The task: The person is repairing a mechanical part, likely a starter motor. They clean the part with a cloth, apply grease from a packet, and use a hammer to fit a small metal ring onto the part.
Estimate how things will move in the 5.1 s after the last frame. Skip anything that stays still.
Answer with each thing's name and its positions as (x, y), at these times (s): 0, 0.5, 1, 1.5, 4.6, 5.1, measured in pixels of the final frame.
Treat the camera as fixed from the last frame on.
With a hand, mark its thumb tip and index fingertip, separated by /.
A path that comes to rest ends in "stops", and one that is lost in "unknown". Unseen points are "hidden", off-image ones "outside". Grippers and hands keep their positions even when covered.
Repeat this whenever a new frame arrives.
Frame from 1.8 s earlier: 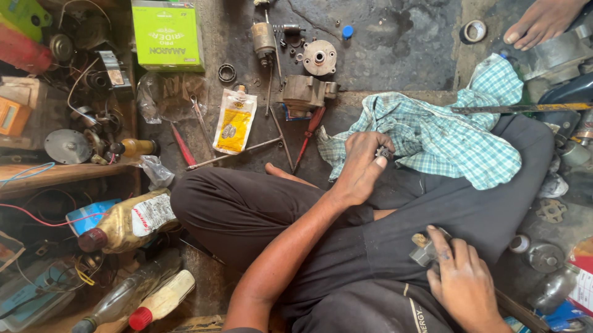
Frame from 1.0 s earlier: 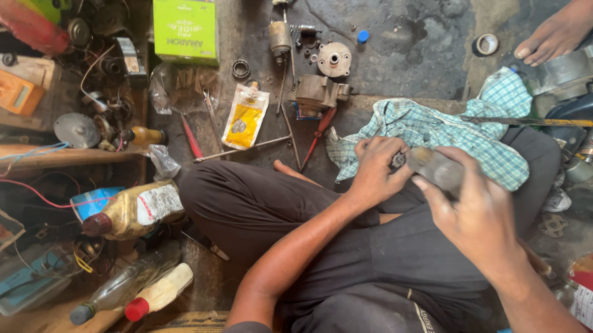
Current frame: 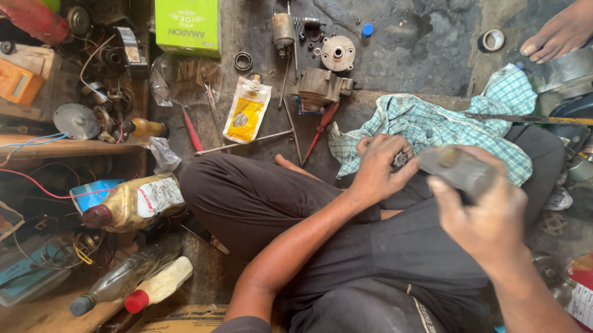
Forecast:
short metal hammer: (456, 168) (451, 156) (430, 172) (464, 172) hidden hidden
left hand: (416, 166)/(408, 158) (421, 168)/(410, 157) (403, 168)/(405, 152) (415, 165)/(403, 159) outside outside
right hand: (424, 174)/(453, 143) (430, 169)/(451, 142) (411, 178)/(437, 153) (449, 186)/(469, 165) unknown

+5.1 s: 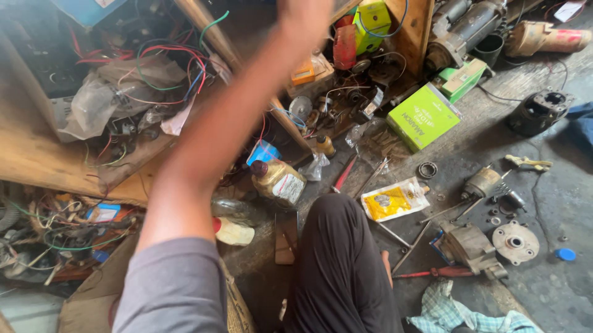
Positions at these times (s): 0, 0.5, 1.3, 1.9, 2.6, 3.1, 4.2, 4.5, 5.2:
left hand: (320, 49)/(320, 37) (334, 108)/(335, 108) (405, 245)/(414, 241) outside outside outside outside outside outside

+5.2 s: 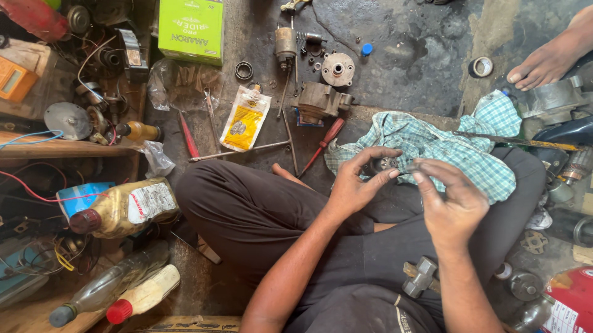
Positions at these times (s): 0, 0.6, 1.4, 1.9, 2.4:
small metal ring: (413, 166) (401, 164) (413, 162) (407, 168) (398, 164)
right hand: (418, 173)/(426, 164) (405, 173)/(410, 167) (415, 170)/(422, 164) (416, 174)/(413, 165) (413, 175)/(408, 161)

